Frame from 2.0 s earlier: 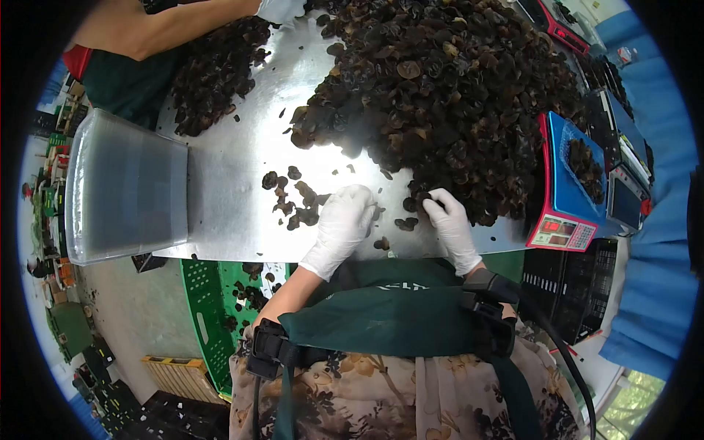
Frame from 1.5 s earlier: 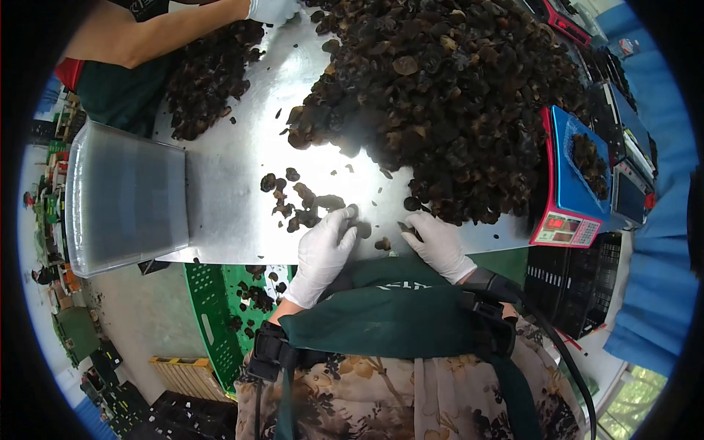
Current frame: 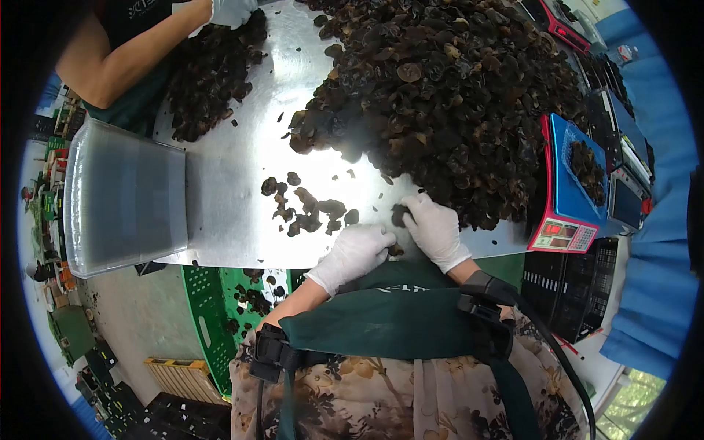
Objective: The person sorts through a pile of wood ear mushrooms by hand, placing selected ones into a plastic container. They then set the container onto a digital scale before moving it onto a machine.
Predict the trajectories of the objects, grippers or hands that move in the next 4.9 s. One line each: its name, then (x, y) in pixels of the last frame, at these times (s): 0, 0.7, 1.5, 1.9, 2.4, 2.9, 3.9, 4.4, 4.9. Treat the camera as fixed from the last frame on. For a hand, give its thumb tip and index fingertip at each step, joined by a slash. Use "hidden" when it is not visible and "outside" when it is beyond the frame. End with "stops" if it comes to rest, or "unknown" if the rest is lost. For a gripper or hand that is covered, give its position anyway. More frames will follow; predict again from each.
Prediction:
handful of wood ear mushrooms: (400, 216) (390, 213) (387, 225) (384, 225) (414, 221) (585, 154) hidden hidden hidden
left hand: (383, 250)/(386, 243) (376, 243)/(377, 231) (377, 242)/(370, 213) (383, 238)/(371, 222) (375, 226)/(375, 209) (404, 221)/(407, 209) (389, 225)/(398, 205) (322, 227)/(315, 209) (389, 216)/(379, 206)
right hand: (409, 215)/(405, 198) (396, 222)/(400, 186) (379, 252)/(391, 207) (380, 247)/(379, 214) (408, 230)/(409, 207) (576, 161)/(588, 143) (424, 227)/(420, 205) (410, 203)/(404, 184) (462, 191)/(451, 197)

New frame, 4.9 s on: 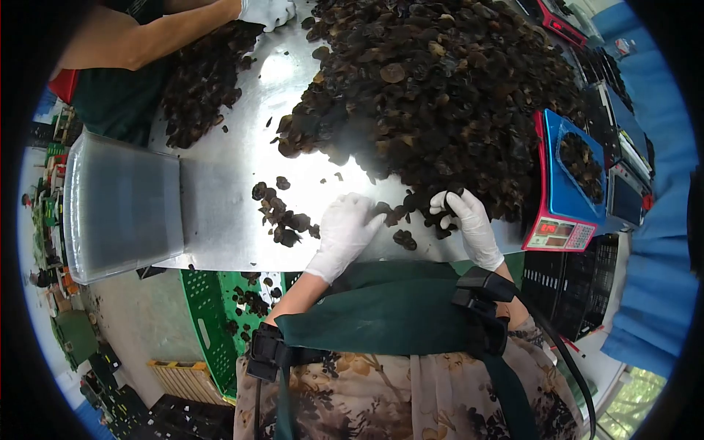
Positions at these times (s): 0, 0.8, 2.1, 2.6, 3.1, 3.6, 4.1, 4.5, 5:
handful of wood ear mushrooms: (449, 202) (446, 198) (451, 210) (454, 200) (442, 215) (434, 212) (430, 202) (454, 201) (418, 215)
left hand: (377, 219)/(367, 208) (367, 207)/(369, 197) (410, 201)/(405, 193) (381, 184)/(382, 181) (359, 209)/(370, 193) (398, 213)/(397, 215) (369, 200)/(377, 204) (399, 195)/(393, 197) (387, 195)/(381, 193)
right hand: (449, 193)/(438, 199) (444, 192)/(433, 186) (440, 209)/(438, 194) (435, 198)/(437, 199) (428, 212)/(425, 205) (421, 211)/(412, 201) (423, 207)/(430, 195) (439, 203)/(439, 200) (410, 218)/(412, 203)

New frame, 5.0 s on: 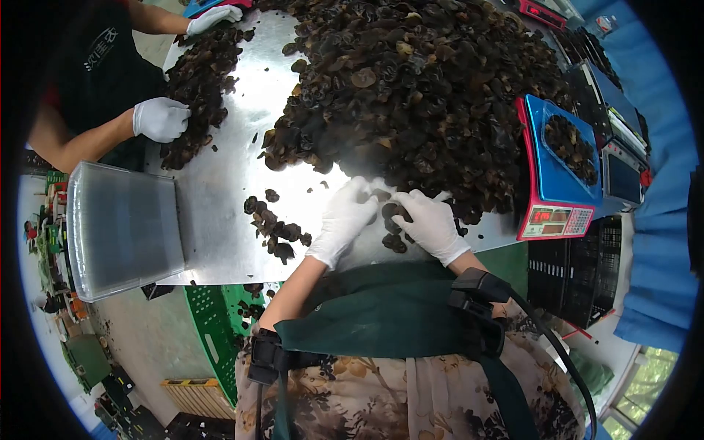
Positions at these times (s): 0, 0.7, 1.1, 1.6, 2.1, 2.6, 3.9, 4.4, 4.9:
handful of wood ear mushrooms: (405, 214) (408, 209) (398, 219) (442, 207) (393, 244) (471, 214) (397, 228) (594, 160) hidden
small bunch of wood ear mushrooms: hidden hidden hidden hidden (371, 202) (351, 218) (361, 201) (358, 203) (408, 196)
left hand: (372, 198)/(366, 197) (356, 209)/(350, 213) (301, 226)/(299, 216) (376, 215)/(375, 192) (374, 207)/(371, 193) (360, 207)/(360, 205) (364, 204)/(358, 187) (364, 197)/(356, 200) (422, 192)/(418, 193)
right hand: (397, 219)/(398, 204) (398, 212)/(397, 206) (398, 216)/(394, 204) (426, 209)/(428, 203) (394, 249)/(394, 237) (460, 214)/(460, 208) (383, 232)/(385, 221) (590, 151)/(593, 148) (605, 149)/(605, 142)

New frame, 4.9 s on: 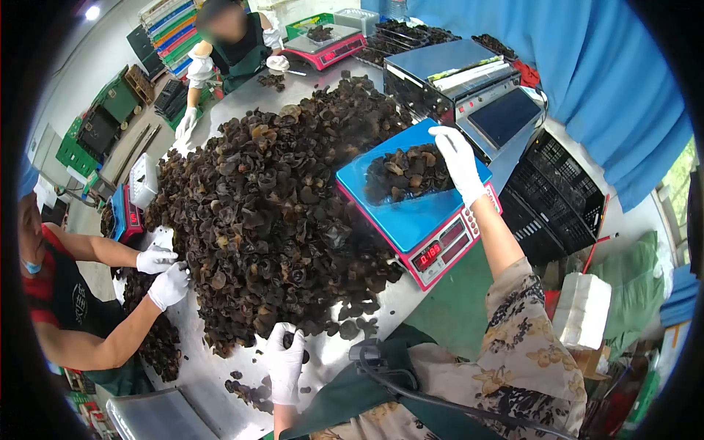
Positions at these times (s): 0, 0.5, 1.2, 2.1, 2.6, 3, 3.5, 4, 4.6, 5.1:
clear plastic container of mushrooms: (410, 174) (410, 174) (410, 174) (410, 174) (410, 174) (410, 174) (410, 174) (413, 176) (422, 165) (452, 98)
small bunch of wood ear mushrooms: (290, 342) (293, 324) (296, 334) (375, 291) (390, 257) (350, 271) (394, 250) (425, 217) (435, 212) (462, 131)
left hand: (299, 331)/(296, 335) (307, 314)/(305, 316) (306, 326)/(305, 329) (367, 265)/(370, 261) (383, 224)/(390, 237) (336, 245)/(350, 251) (396, 228)/(399, 227) (433, 208)/(422, 208) (426, 190)/(426, 198) (453, 106)/(453, 118)
right hand: (434, 140)/(431, 132) (417, 184)/(409, 185) (399, 244)/(394, 232) (400, 143)/(400, 141) (389, 192)/(387, 198) (431, 257)/(429, 254) (454, 138)/(450, 134) (425, 145)/(422, 146) (433, 141)/(435, 142) (467, 86)/(465, 90)

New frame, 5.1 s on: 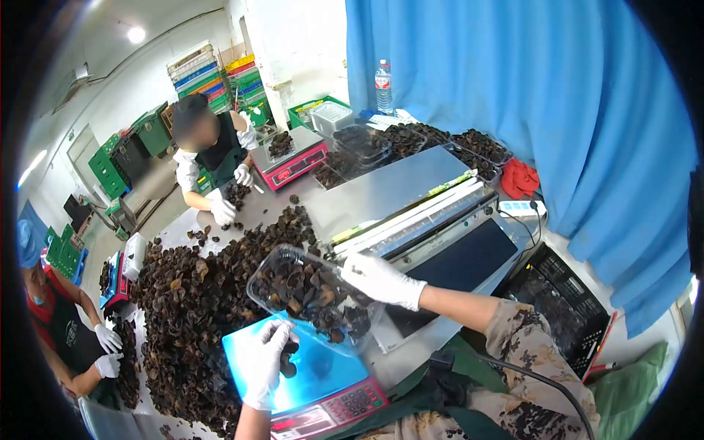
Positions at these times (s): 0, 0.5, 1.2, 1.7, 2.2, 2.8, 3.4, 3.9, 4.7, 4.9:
clear plastic container of mushrooms: (313, 296) (427, 146) (414, 107) (398, 125) (397, 131) (396, 130) (399, 130) (358, 169) hidden hidden
small bunch of wood ear mushrooms: (288, 355) (393, 185) hidden hidden hidden (361, 158) hidden hidden hidden hidden
left hand: (285, 325)/(292, 332) (396, 157)/(397, 172) (393, 109)/(394, 117) (380, 126)/(374, 133) (376, 127)/(375, 134) (363, 139)/(366, 146) (545, 192)/(537, 183) (592, 278)/(590, 255) unknown
right hand: (344, 274)/(349, 274) (434, 144)/(438, 148) (419, 109)/(419, 112) (402, 126)/(404, 130) (401, 134)/(403, 137) (405, 128)/(409, 130) (396, 124)/(398, 124) (380, 168)/(382, 166) outside outside

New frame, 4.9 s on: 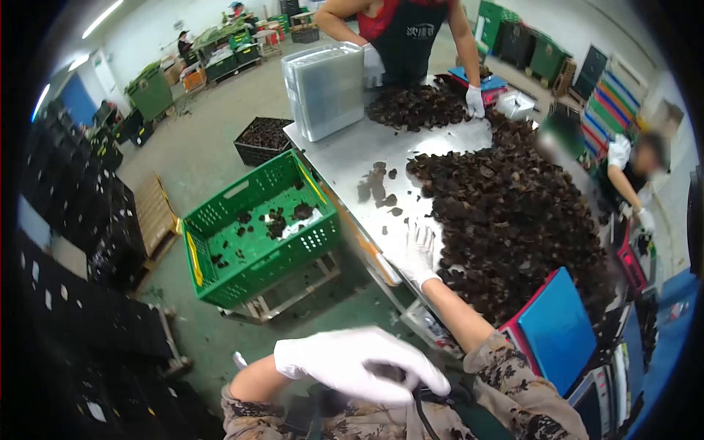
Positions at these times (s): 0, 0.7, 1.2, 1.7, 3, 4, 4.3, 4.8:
small bunch of wood ear mushrooms: (387, 374) (259, 180) (304, 140) (319, 134) (325, 134) (285, 129) (282, 134) (290, 142)
small pile of mushroom scraps: (377, 185) (334, 168) hidden hidden hidden hidden hidden hidden
left hand: (411, 399)/(434, 377) (270, 163)/(277, 172) (320, 131)/(328, 137) (333, 122)/(338, 130) (342, 125)/(348, 131) (297, 116)/(303, 124) (294, 119)/(301, 128) (294, 126)/(300, 133)
right hand: (382, 250)/(402, 219) (323, 165)/(333, 162) (392, 185)/(415, 177) (397, 211)/(415, 201) (384, 205)/(403, 195) (324, 141)/(326, 139) (298, 61)/(305, 58) (291, 65)/(295, 69)

